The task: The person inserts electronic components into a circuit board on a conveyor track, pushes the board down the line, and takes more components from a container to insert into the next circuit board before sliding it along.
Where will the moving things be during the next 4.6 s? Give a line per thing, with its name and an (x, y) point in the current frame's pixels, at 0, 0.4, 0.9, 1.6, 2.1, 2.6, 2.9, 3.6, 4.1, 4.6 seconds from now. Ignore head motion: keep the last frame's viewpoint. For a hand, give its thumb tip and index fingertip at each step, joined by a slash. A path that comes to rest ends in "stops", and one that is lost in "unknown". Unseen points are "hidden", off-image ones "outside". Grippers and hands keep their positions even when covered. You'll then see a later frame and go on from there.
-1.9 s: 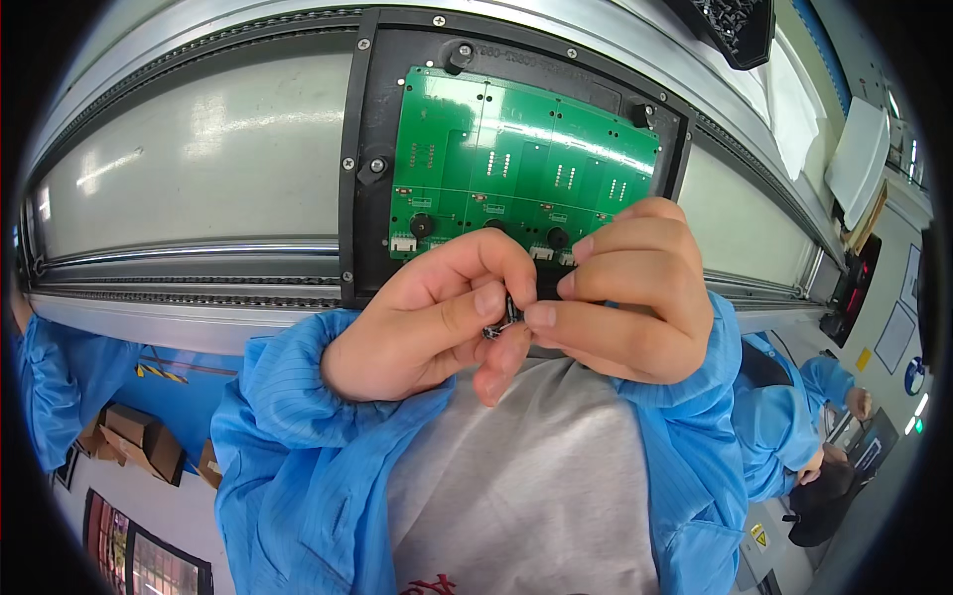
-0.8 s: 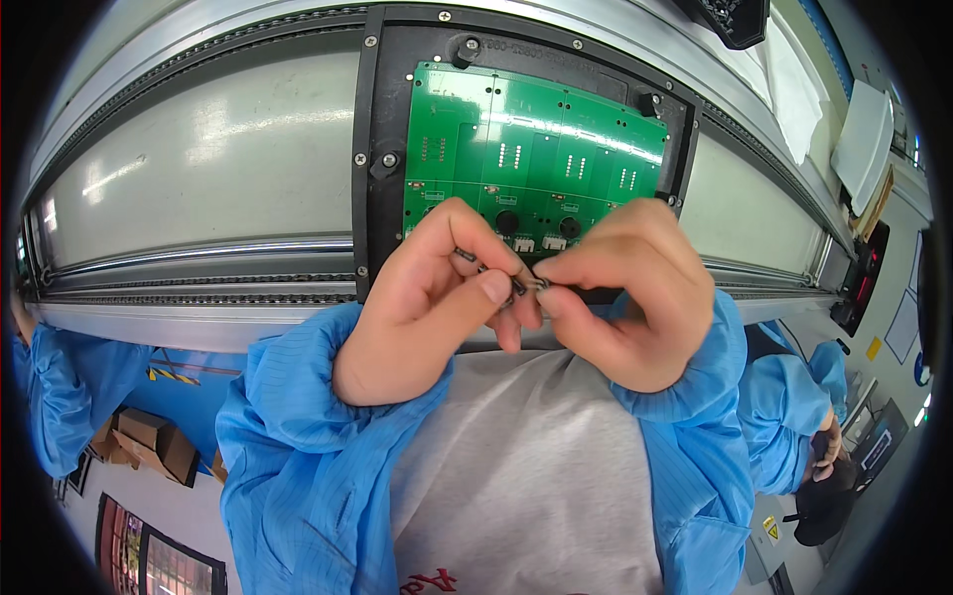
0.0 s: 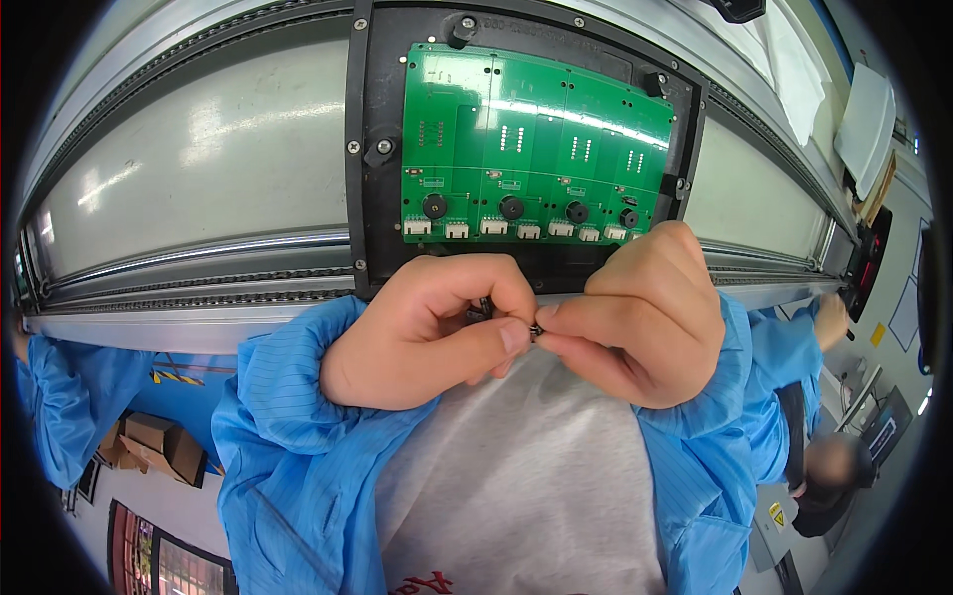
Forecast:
small black capacitor: (536, 329) (581, 275) (595, 190) (598, 195) (598, 198) (601, 197) (603, 194) (604, 202) stops
right hand: (549, 327)/(552, 312) (588, 286)/(592, 273) (619, 201)/(617, 194) (624, 205)/(623, 198) (625, 208)/(624, 202) (629, 210)/(627, 202) (631, 205)/(629, 194) (637, 198)/(632, 184) (637, 216)/(644, 186) (525, 286)/(528, 274)

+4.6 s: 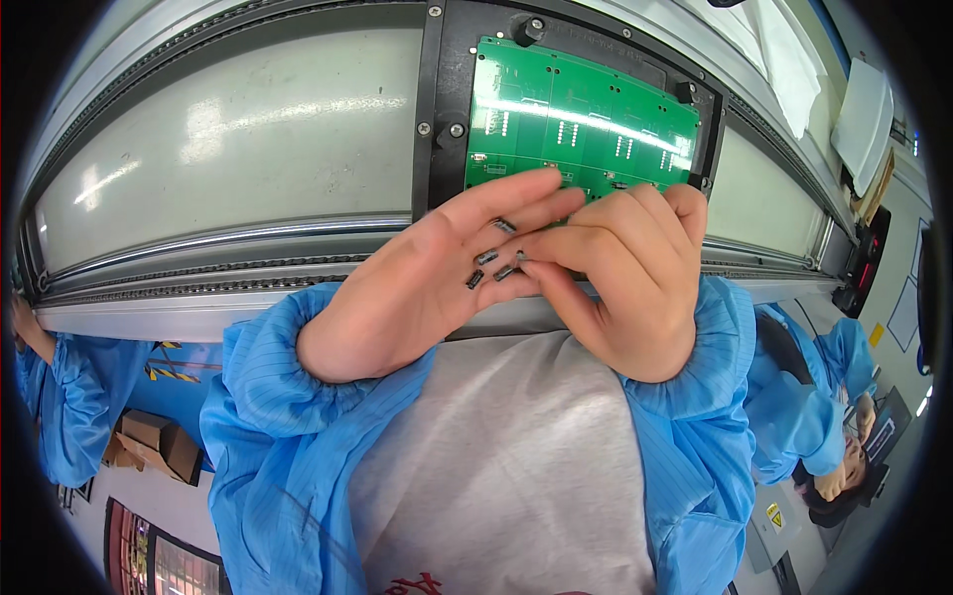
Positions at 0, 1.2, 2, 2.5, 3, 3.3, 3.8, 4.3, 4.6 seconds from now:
handful of small black capacitors: (491, 260) (506, 235) (519, 232) hidden hidden hidden (407, 286) (417, 255) (409, 261)
small black capacitor: (521, 259) (596, 176) (610, 173) (581, 178) (581, 180) (588, 177) (587, 181) hidden hidden
small black capacitor: (503, 272) hidden hidden hidden hidden hidden hidden (455, 282) (452, 294)
left hand: (443, 198)/(545, 185) (535, 236)/(559, 255) (546, 239)/(560, 259) unknown
right hand: (534, 262)/(539, 247) (624, 182)/(625, 176) (640, 178)/(640, 168) (608, 183)/(607, 174) (611, 182)/(610, 173) (616, 179)/(610, 168) (616, 179)/(608, 171) (474, 294)/(468, 261) (460, 300)/(453, 274)

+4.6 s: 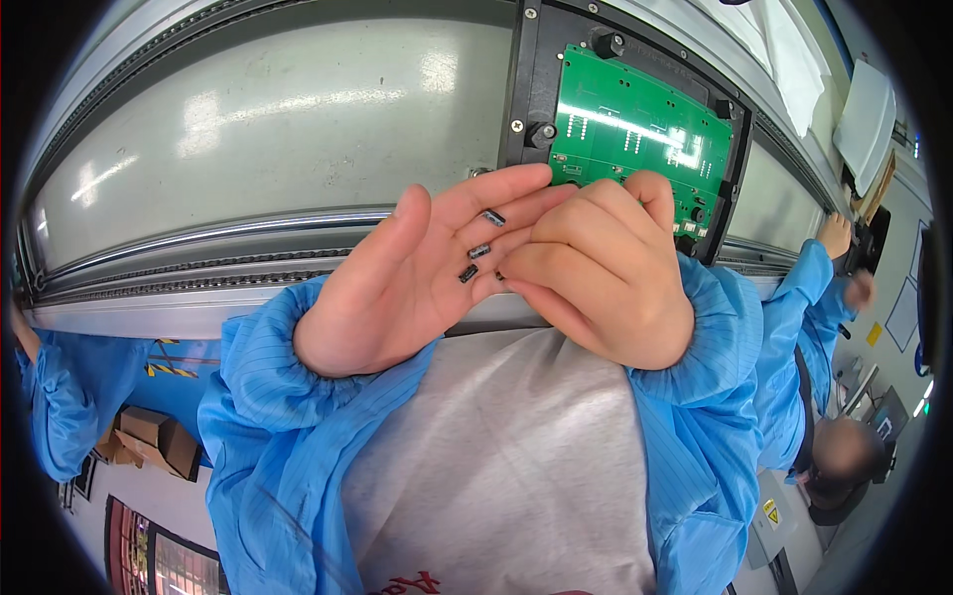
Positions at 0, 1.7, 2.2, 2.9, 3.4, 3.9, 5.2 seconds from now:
green circuit board in black carrier: (648, 146) (648, 146) (648, 146) (648, 146) (648, 146) (648, 146) (700, 181)
small black capacitor: (500, 277) (560, 172) (565, 172) (579, 166) (575, 161) (575, 161) hidden
left hand: (423, 168)/(538, 172) (433, 256)/(468, 277) (431, 250)/(464, 269) (429, 245)/(458, 261) (401, 234)/(415, 261) (459, 205)/(452, 220) (338, 144)/(356, 149)
right hand: (513, 282)/(511, 260) (579, 182)/(577, 176) (585, 172)/(582, 169) (600, 170)/(599, 163) (652, 174)/(659, 146) (801, 299)/(805, 271) (619, 222)/(643, 226)

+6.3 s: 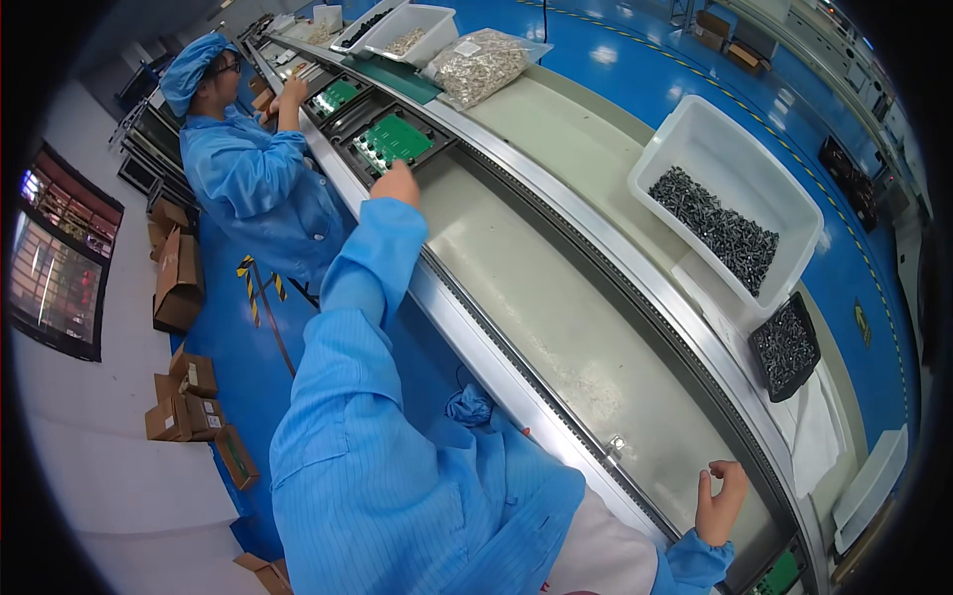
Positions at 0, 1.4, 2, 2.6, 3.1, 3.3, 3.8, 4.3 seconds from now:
green circuit board in black carrier: (392, 143) (640, 387) stops
small black capacitor: hidden hidden hidden (692, 455) (671, 445) (669, 444) (667, 445) (654, 438)
left hand: (406, 177)/(404, 177) (775, 341)/(774, 331) (739, 423)/(728, 433) (689, 429)/(686, 448) (668, 437)/(664, 444) (664, 437)/(662, 443) (662, 434)/(662, 441) (672, 390)/(673, 402)
right hand: (705, 481)/(712, 470) (676, 479)/(684, 472) (724, 460)/(739, 443) (684, 464)/(693, 453) (671, 455)/(679, 447) (667, 458)/(675, 449) (664, 459)/(671, 448) (664, 448)/(664, 444)

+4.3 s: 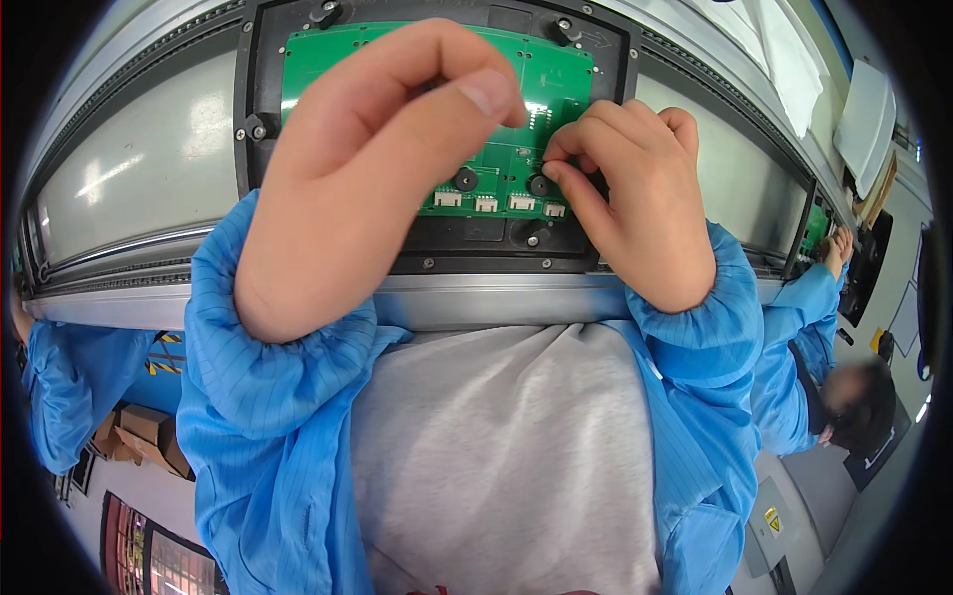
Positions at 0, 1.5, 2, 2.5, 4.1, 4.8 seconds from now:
handful of small black capacitors: hidden (456, 117) (497, 164) hidden (413, 141) (409, 146)
small black capacitor: hidden (466, 87) (516, 110) (556, 131) (528, 157) (537, 157)
left hand: (480, 83)/(517, 101) (441, 14)/(554, 66) (436, 19)/(572, 78) (519, 126)/(545, 135) (434, 25)/(505, 34) (435, 31)/(507, 38)
right hand: (574, 169)/(570, 165) (598, 168)/(596, 154) (562, 137)/(556, 104) (578, 152)/(575, 121) (557, 159)/(552, 149) unknown

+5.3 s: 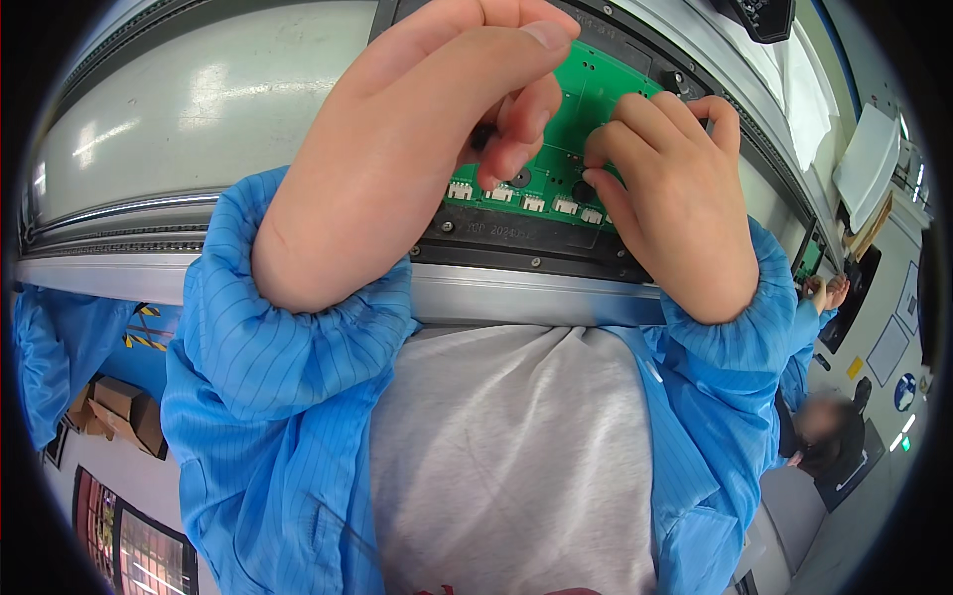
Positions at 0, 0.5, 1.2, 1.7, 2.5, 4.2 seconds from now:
handful of small black capacitors: (481, 137) (481, 138) (484, 140) (537, 164) hidden hidden
small black capacitor: hidden hidden hidden (534, 145) (627, 164) (583, 165)
left hand: (548, 27)/(594, 45) (533, 54)/(581, 46) (556, 27)/(598, 52) (544, 45)/(613, 90) (589, 133)/(607, 135) (491, 55)/(566, 15)

